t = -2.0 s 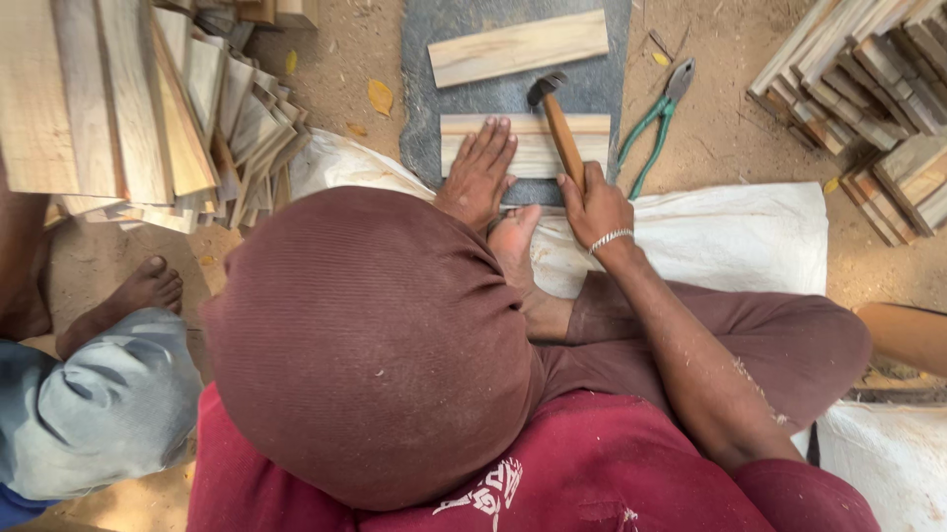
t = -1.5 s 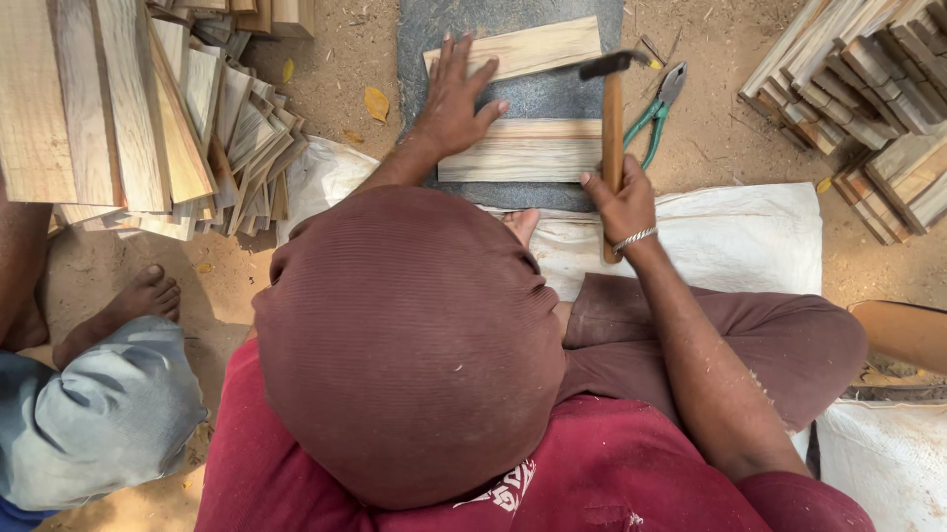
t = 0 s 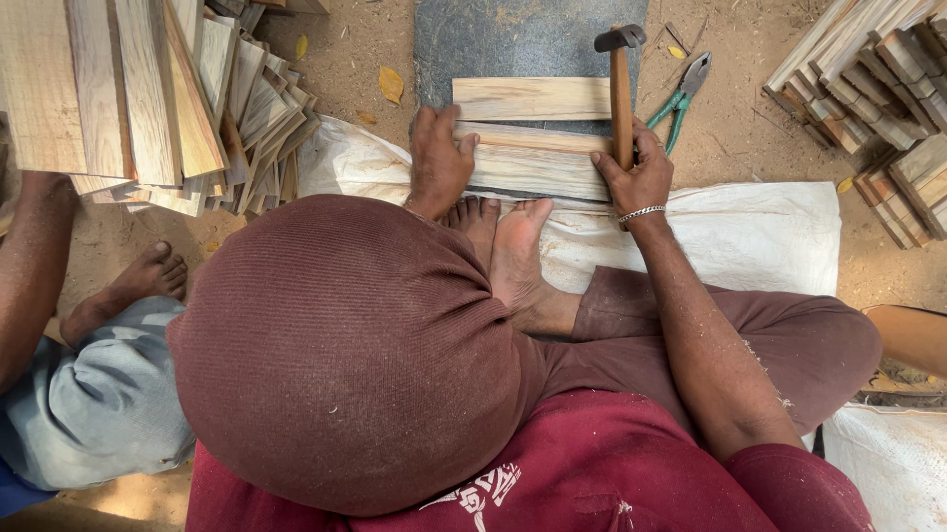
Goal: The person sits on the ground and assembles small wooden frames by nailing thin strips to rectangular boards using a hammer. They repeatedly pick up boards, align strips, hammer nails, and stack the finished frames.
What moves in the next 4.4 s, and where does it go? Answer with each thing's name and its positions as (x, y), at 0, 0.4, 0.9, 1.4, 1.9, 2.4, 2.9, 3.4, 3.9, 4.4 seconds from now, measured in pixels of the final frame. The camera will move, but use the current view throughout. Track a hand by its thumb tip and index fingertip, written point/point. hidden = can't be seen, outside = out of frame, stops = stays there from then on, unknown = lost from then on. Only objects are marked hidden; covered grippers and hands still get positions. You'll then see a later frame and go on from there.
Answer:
wooden-handled claw hammer: (621, 111) (669, 24) (662, 65) (654, 106) (707, 143) (628, 152) (761, 149) (712, 145) (638, 163) (556, 161)
panel of joined wooden slats: (533, 161) (525, 164) (529, 164) (535, 168) (547, 145) (545, 146) (549, 134) (544, 132) (527, 144) (524, 135)
pale slat with an orange underside: (536, 99) (536, 99) (536, 99) (541, 104) (561, 131) (557, 127) (564, 112) (555, 112) (530, 90) (525, 79)
left hand: (476, 140)/(458, 111) (523, 201)/(522, 132) (521, 201)/(525, 136) (499, 129)/(454, 65) (473, 127)/(490, 114) (467, 138)/(487, 114) (466, 140)/(481, 117) (468, 140)/(480, 116) (504, 185)/(497, 123) (505, 183)/(504, 124)
right hand: (593, 153)/(619, 129) (653, 64)/(663, 61) (665, 32)/(671, 16) (619, 126)/(630, 117) (655, 160)/(671, 154) (638, 220)/(657, 156) (666, 201)/(706, 137) (652, 225)/(664, 196) (616, 219)/(653, 163) (571, 212)/(574, 160)

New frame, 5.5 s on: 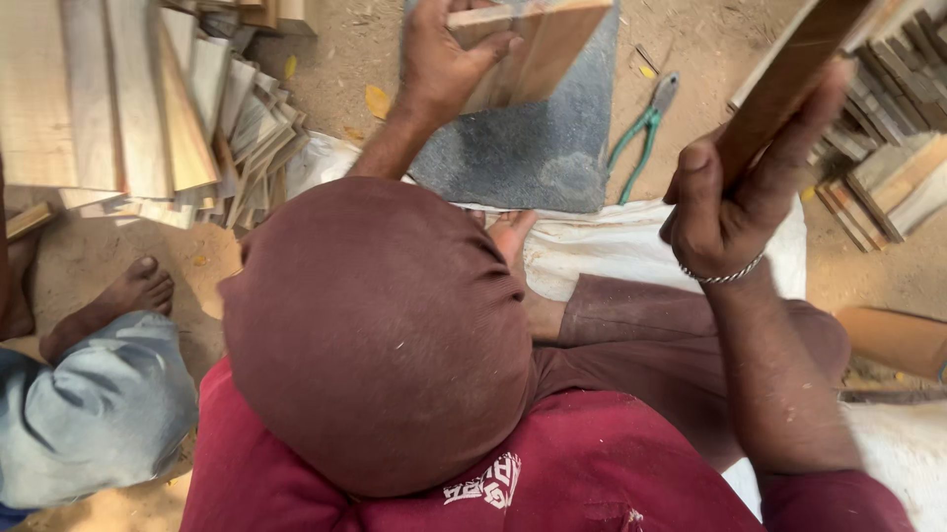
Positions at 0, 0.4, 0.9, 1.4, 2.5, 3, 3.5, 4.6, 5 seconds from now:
wooden-handled claw hammer: (769, 103) (644, 62) (603, 278) (608, 285) stops
panel of joined wooden slats: (496, 62) (506, 60) (521, 86) (921, 264) hidden hidden hidden hidden hidden
pale slat with an orange underside: (559, 47) (564, 48) (582, 40) outside hidden hidden hidden hidden hidden
left hand: (516, 38)/(493, 7) (518, 41)/(497, 2) (489, 21)/outside (532, 121)/(539, 109) (377, 56)/(354, 21) (340, 108)/(332, 82) unknown
right hand: (677, 158)/(779, 86) (597, 126)/(617, 42) (595, 260)/(627, 220) outside/(942, 295) (472, 139)/(466, 121) (393, 111)/(390, 98) (275, 40)/(281, 72) (257, 72)/(259, 90) (290, 23)/(299, 13)

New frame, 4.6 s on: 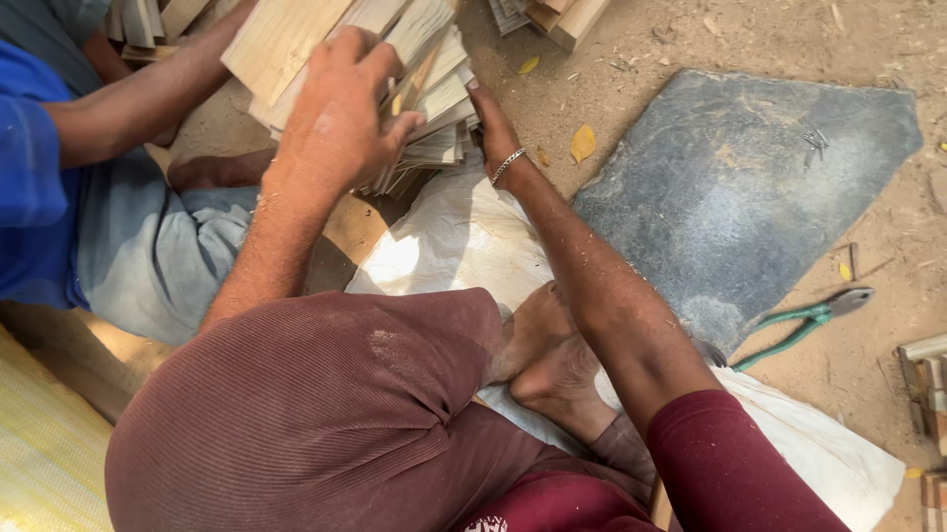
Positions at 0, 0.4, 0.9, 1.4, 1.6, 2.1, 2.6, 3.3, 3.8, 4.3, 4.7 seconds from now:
stack of wooden slats: (547, 19) (547, 19) (547, 19) outside outside outside (582, 13) (603, 52) stops
cream wooden slat: hidden hidden hidden hidden hidden outside outside outside outside outside (748, 101)
wide grey grained slat: hidden hidden hidden outside outside outside outside outside (625, 8) (647, 18) (747, 163)
narrow grey-brown slat: hidden hidden hidden outside outside outside (612, 22) (647, 3) (659, 33) (681, 41) (806, 194)
left hand: (420, 121)/(395, 69) (508, 68)/(489, 22) outside outside outside outside (481, 50)/(473, 41) (579, 19)/outside (585, 36)/outside (615, 52)/outside (673, 199)/(680, 138)
right hand: (475, 83)/(459, 85) (526, 49)/(537, 39) (580, 7)/(575, 37) outside/(576, 17) outside/(588, 9) outside/(593, 2) (617, 108)/(600, 109) (589, 89)/(604, 78) (592, 105)/(628, 88) (609, 119)/(648, 101) (694, 263)/(712, 247)

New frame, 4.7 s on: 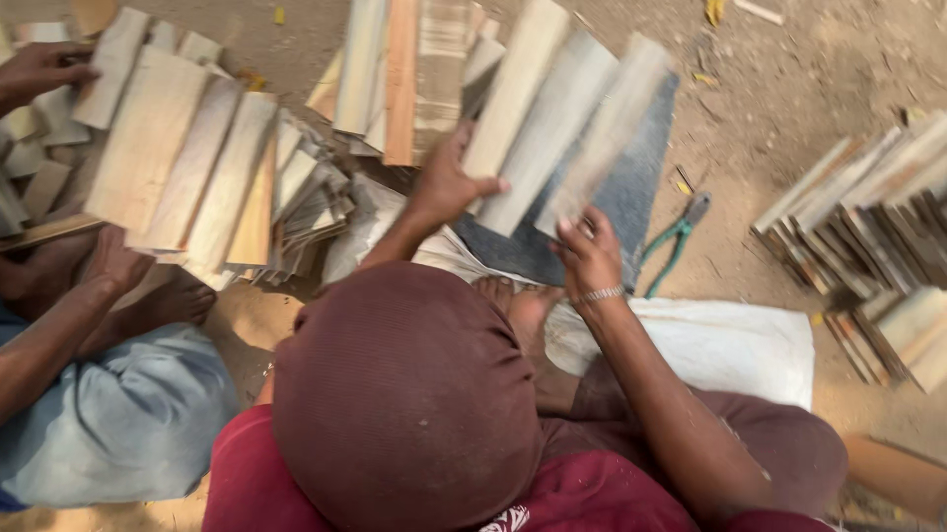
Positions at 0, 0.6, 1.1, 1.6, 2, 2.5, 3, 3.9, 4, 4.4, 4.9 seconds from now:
wooden-handled claw hammer: (658, 380) (658, 380) (658, 380) (658, 380) (658, 380) (658, 380) (658, 380) (658, 380) (658, 380) (658, 380) (682, 458)
cream wooden slat: (515, 89) (594, 190) (586, 196) (599, 184) (596, 188) (601, 197) (608, 179) (600, 187) stops
wide grey grained slat: (547, 133) (579, 232) (582, 231) (580, 245) (592, 230) (600, 234) (608, 216) (596, 222) stops
narrow grey-brown slat: (604, 136) (610, 263) (580, 265) (571, 277) (597, 264) (593, 268) (601, 249) (599, 251) (599, 250) (588, 249) (592, 258)
left hand: (506, 185)/(490, 136) (545, 236)/(555, 186) (566, 215)/(577, 175) (585, 203)/(576, 188) (547, 284)/(573, 238) (553, 275)/(542, 183) (553, 257)/(547, 172) (534, 249)/(530, 234) (540, 253)/(530, 232) (574, 181)/(576, 171) (601, 114)/(609, 109)
right hand: (562, 228)/(573, 209) (573, 290)/(563, 307) (535, 267)/(527, 289) (599, 263)/(645, 217) (641, 196)/(623, 176) (656, 244)/(684, 205) (689, 230)/(699, 188) (651, 269)/(671, 246) (649, 269)/(672, 245) (650, 283)/(681, 260) (631, 394)/(634, 368)

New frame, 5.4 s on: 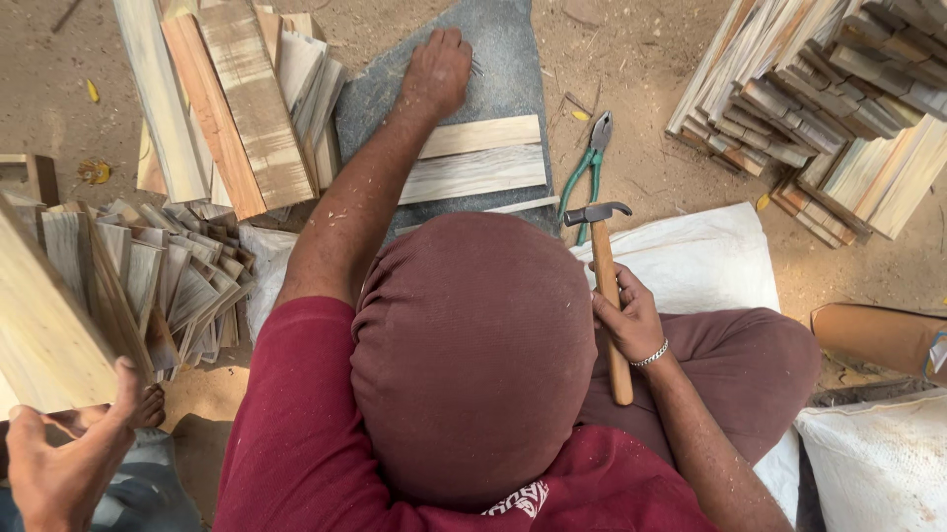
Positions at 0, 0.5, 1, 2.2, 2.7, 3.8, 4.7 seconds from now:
wooden-handled claw hammer: (608, 296) (614, 309) (595, 281) (591, 318) (579, 306) (552, 276) (559, 283)
narrow grey-brown slat: (496, 208) (496, 208) (496, 208) (478, 227) (498, 212) (497, 216) (500, 221)
left hand: (444, 72)/(460, 51) (404, 209)/(406, 185) (310, 294)/(304, 278) (450, 222)/(451, 221) (493, 215)/(492, 218) (496, 226)/(494, 226) (490, 226)/(489, 228)
right hand: (587, 294)/(589, 267) (595, 298)/(605, 266) (583, 298)/(591, 271) (579, 317)/(585, 295) (570, 303)/(587, 262) (555, 290)/(565, 270) (552, 287)/(565, 273)

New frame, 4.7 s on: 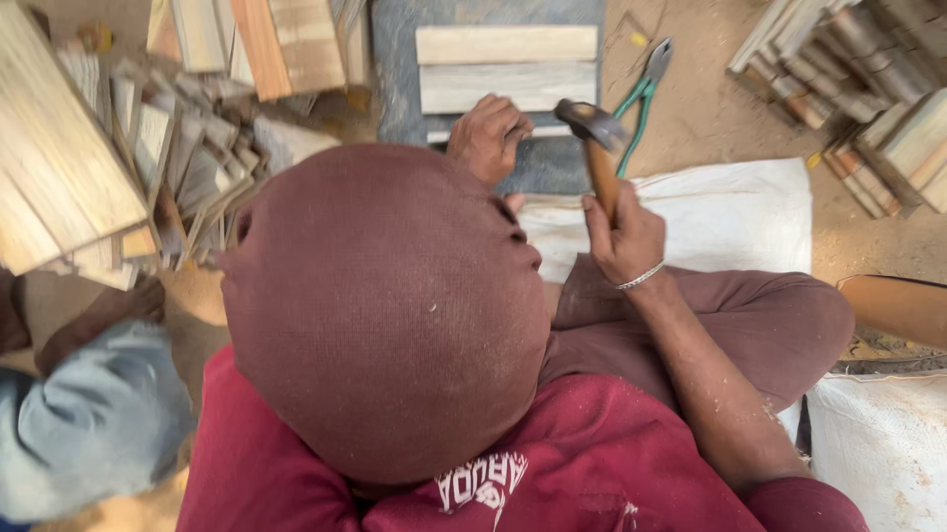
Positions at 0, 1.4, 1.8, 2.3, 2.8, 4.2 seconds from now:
wooden-handled claw hammer: (602, 177) (575, 164) (617, 160) (609, 137) (594, 127) outside
wide grey grained slat: (507, 86) (507, 86) (507, 86) (507, 86) (531, 81) (510, 59)
narrow grey-brown slat: (530, 132) (518, 142) (519, 146) (524, 138) (518, 148) (515, 143)
left hand: (524, 127)/(523, 129) (520, 137)/(516, 118) (513, 151)/(522, 120) (479, 120)/(463, 85) (469, 133)/(444, 91) (503, 153)/(503, 125)
right hand: (584, 195)/(599, 183) (575, 192)/(598, 193) (599, 189)/(612, 198) (584, 149)/(605, 133) (578, 156)/(598, 139) (627, 1)/outside

